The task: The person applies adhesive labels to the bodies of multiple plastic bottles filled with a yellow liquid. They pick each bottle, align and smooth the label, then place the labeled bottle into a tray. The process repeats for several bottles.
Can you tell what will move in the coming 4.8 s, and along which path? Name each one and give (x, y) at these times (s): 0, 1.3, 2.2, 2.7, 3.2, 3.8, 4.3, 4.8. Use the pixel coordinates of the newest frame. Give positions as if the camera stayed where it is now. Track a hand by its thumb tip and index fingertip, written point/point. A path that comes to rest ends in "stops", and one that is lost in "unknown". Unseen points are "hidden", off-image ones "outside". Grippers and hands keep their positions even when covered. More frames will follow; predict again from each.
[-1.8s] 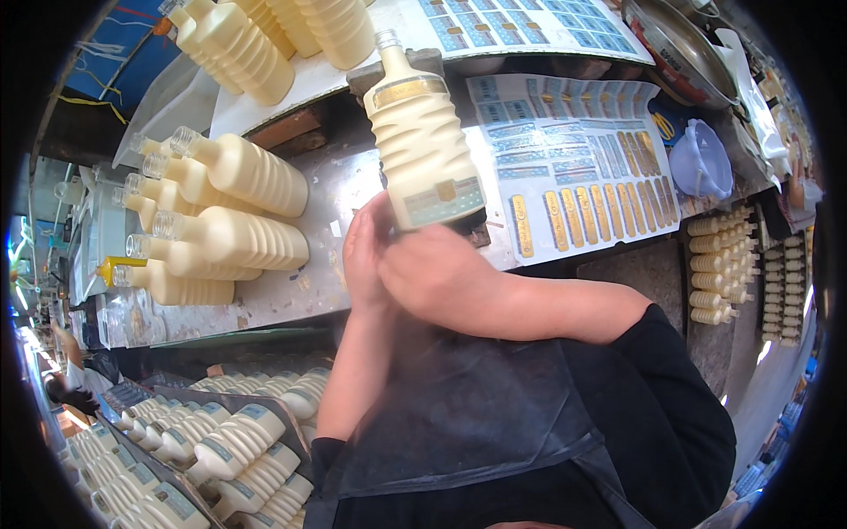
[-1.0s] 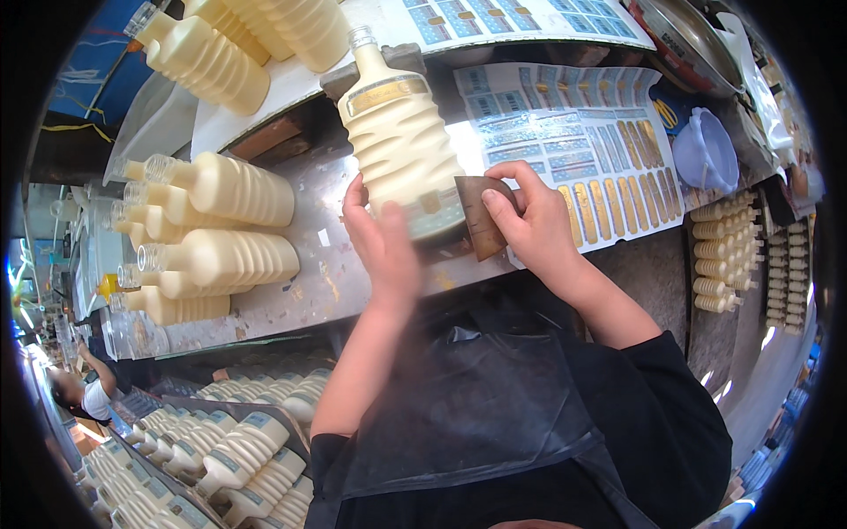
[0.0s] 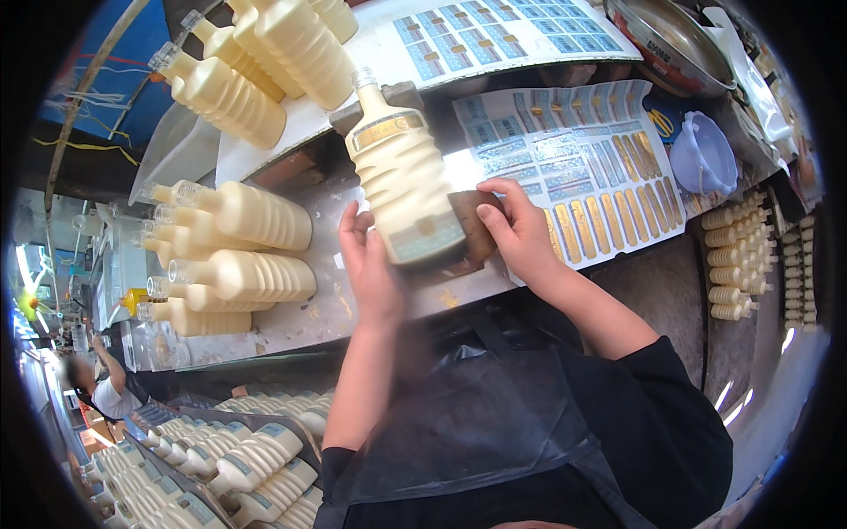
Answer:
cream ribbed bottle: (258, 217) (258, 217) (258, 217) (258, 217) (258, 217) (276, 209) (414, 187) (412, 188)
flat brown scraper: (474, 225) (480, 181) (426, 188) (430, 203) (439, 211) (479, 233) (494, 238) (545, 233)
right hand: (487, 205)/(486, 187) (401, 131)/(385, 167) (367, 167)/(370, 189) (370, 187)/(376, 205) (367, 156)/(375, 206) (453, 206)/(439, 215) (432, 206)/(423, 187) (510, 186)/(505, 177)

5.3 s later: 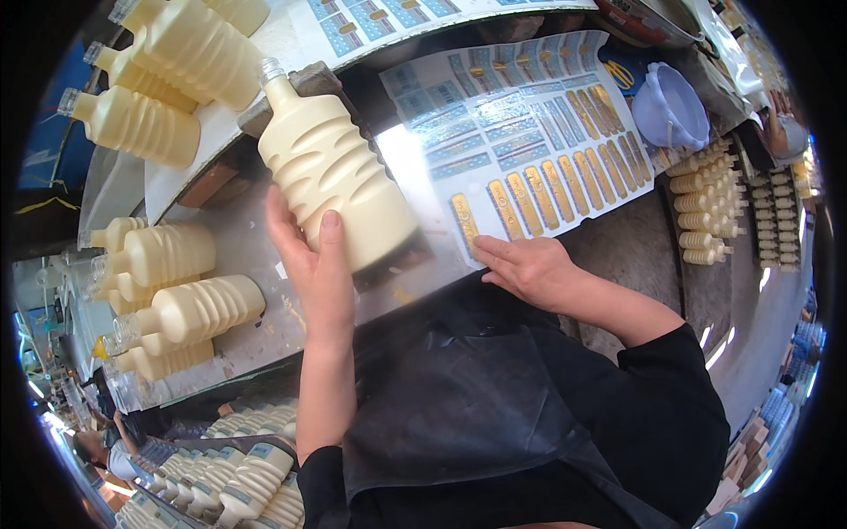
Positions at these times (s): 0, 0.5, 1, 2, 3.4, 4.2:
flat brown scraper: (507, 206) (515, 204) (523, 202) hidden (393, 157) (396, 157)
blue dotted label strip: (459, 165) (459, 165) (459, 165) (457, 174) (306, 135) (315, 134)
left hand: (330, 210)/(276, 187) (342, 224)/(293, 197) (341, 229)/(296, 200) (467, 221)/(463, 205) (273, 147)/(277, 152) (282, 142)/(279, 134)
right hand: (496, 276)/(483, 255) (496, 264)/(493, 256) (489, 164)/(484, 142) (500, 192)/(484, 165) (326, 116)/(337, 118) (329, 118)/(340, 118)

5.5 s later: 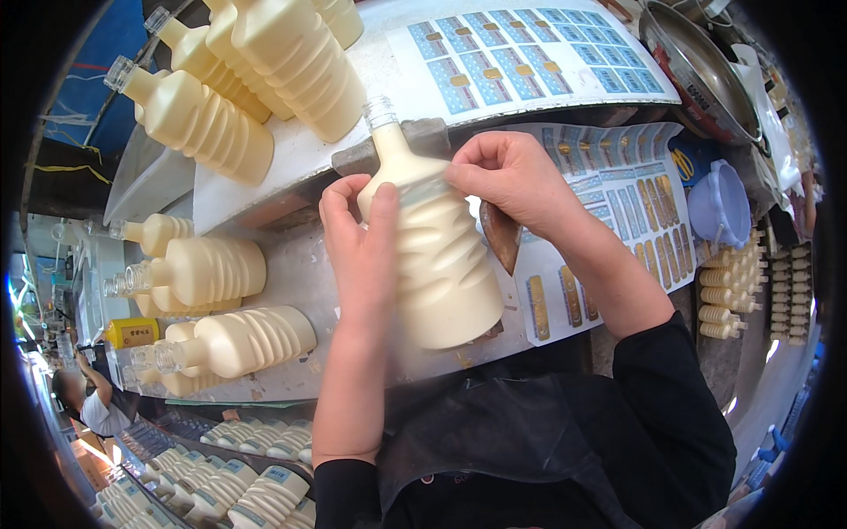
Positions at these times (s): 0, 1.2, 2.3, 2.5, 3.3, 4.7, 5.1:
flat brown scraper: (500, 235) (504, 235) (495, 245) (492, 247) (509, 274) (503, 242) (501, 243)
left hand: (380, 185)/(364, 182) (356, 187)/(370, 175) (349, 197)/(373, 179) (357, 193)/(378, 178) (355, 222)/(370, 188) (380, 195)/(392, 177) (390, 192)/(394, 174)
right hand: (447, 171)/(452, 176) (447, 159)/(426, 165) (444, 169)/(422, 164) (440, 170)/(418, 165) (467, 195)/(441, 175) (439, 176)/(446, 160) (438, 181)/(448, 160)

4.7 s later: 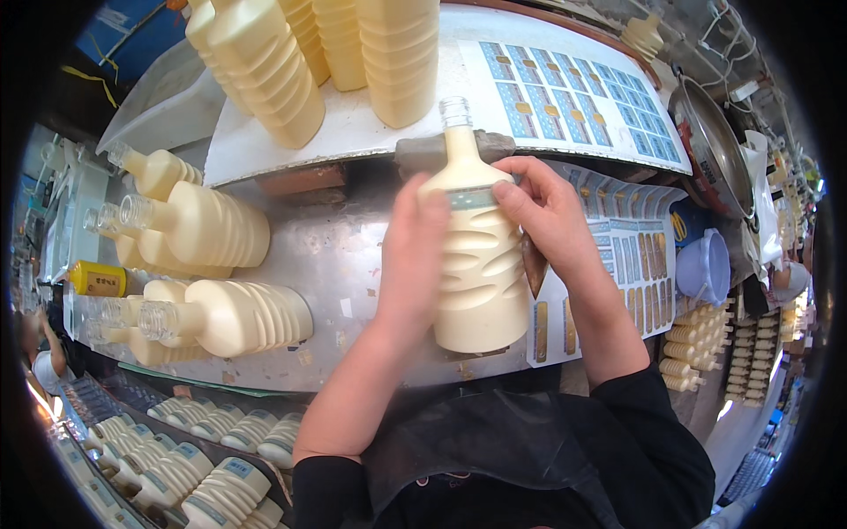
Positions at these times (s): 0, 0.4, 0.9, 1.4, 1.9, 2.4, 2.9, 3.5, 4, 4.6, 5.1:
flat brown scraper: (535, 263) (531, 264) (547, 254) (552, 257) (536, 259) (542, 284) (519, 267) (535, 264) (542, 323) (524, 266) (519, 265)
blue dotted label strip: (470, 200) (472, 198) (479, 198) (482, 197) (477, 199) (466, 199) (456, 196) (456, 198) (452, 214) (452, 195) (454, 196)
left hand: (434, 192)/(439, 178) (445, 192)/(442, 175) (480, 231)/(439, 192) (462, 218)/(429, 186) (437, 191)/(432, 178) (427, 215)/(441, 192) (417, 182)/(425, 178) (435, 190)/(412, 176) (464, 249)/(409, 181) (453, 203)/(406, 162) (445, 189)/(423, 167)
right hand: (494, 189)/(494, 175) (489, 193)/(496, 176) (519, 172)/(498, 170) (524, 181)/(498, 178) (506, 181)/(491, 181) (513, 208)/(485, 197) (486, 182)/(481, 185) (506, 181)/(484, 183) (521, 235)/(500, 195) (495, 180)/(481, 177) (484, 186)/(483, 181)

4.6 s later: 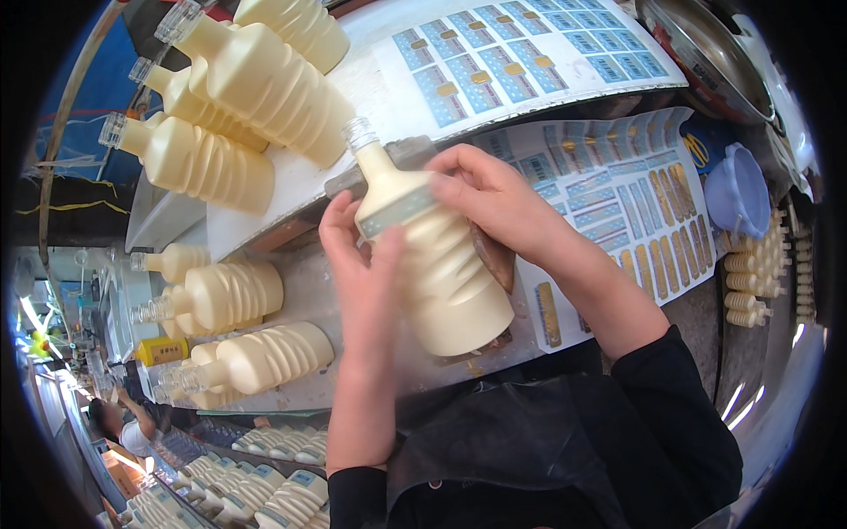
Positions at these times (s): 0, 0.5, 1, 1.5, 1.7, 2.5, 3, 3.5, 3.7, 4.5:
flat brown scraper: (495, 259) (489, 260) (490, 161) (456, 201) (446, 191) (493, 260) (491, 260) (490, 258) (489, 258) (512, 245)
blue dotted label strip: (397, 212) (400, 212) (400, 212) (401, 211) (406, 209) (419, 206) (413, 208) (416, 205) (415, 205) (426, 203)
left hand: (392, 224)/(350, 195) (382, 212)/(365, 194) (382, 210)/(365, 194) (340, 228)/(387, 198) (324, 230)/(382, 194) (387, 201)/(379, 192) (375, 205)/(382, 193) (389, 201)/(384, 191) (384, 203)/(383, 191) (357, 231)/(358, 206)
right hand: (430, 183)/(428, 179) (421, 195)/(432, 182) (499, 134)/(483, 125) (469, 201)/(455, 180) (480, 187)/(464, 171) (422, 204)/(445, 177) (416, 207)/(447, 177) (412, 205)/(443, 183) (411, 206)/(441, 177) (450, 175)/(452, 159)

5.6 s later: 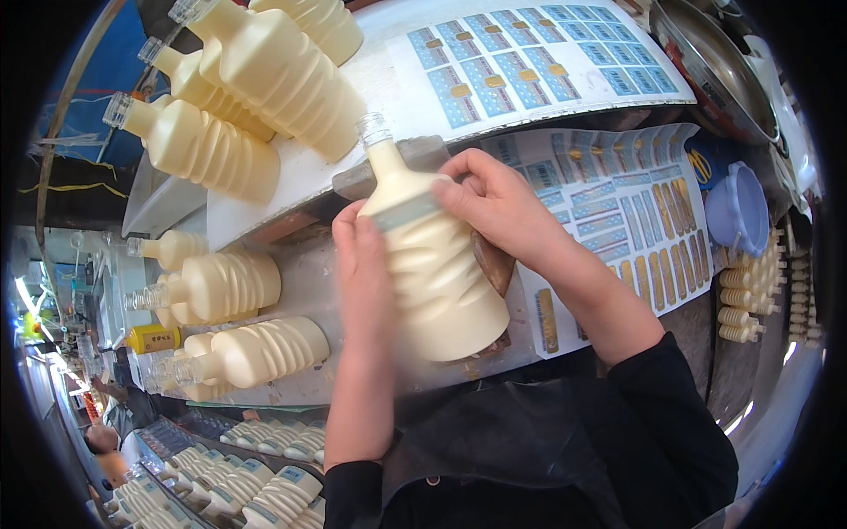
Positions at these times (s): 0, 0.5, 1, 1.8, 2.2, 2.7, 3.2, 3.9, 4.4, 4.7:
cream ribbed bottle: (431, 261) (432, 259) (435, 258) (430, 243) (439, 276) (433, 259) (431, 261) (457, 282) (431, 256) (427, 259)
flat brown scraper: (494, 263) (482, 178) (483, 194) (402, 172) (351, 162) (452, 137) (447, 142) (336, 160) (463, 142) (604, 160)
blue dotted label strip: (406, 212) (415, 207) (421, 206) (431, 200) (424, 204) (417, 208) (415, 207) (413, 206) (412, 206) (404, 209)
left hand: (348, 217)/(370, 202) (328, 212)/(368, 193) (363, 207)/(377, 198) (335, 224)/(378, 197) (385, 216)/(377, 198) (429, 282)/(381, 233) (432, 280)/(398, 237) (459, 272)/(396, 225) (438, 284)/(361, 229) (431, 303)/(366, 248)
right hand: (430, 190)/(443, 188) (485, 144)/(467, 143) (484, 179)/(486, 149) (392, 285)/(367, 269) (371, 168)/(355, 131) (463, 131)/(459, 91) (456, 141)/(454, 102) (357, 178)/(346, 158) (477, 146)/(473, 104) (610, 107)/(601, 102)

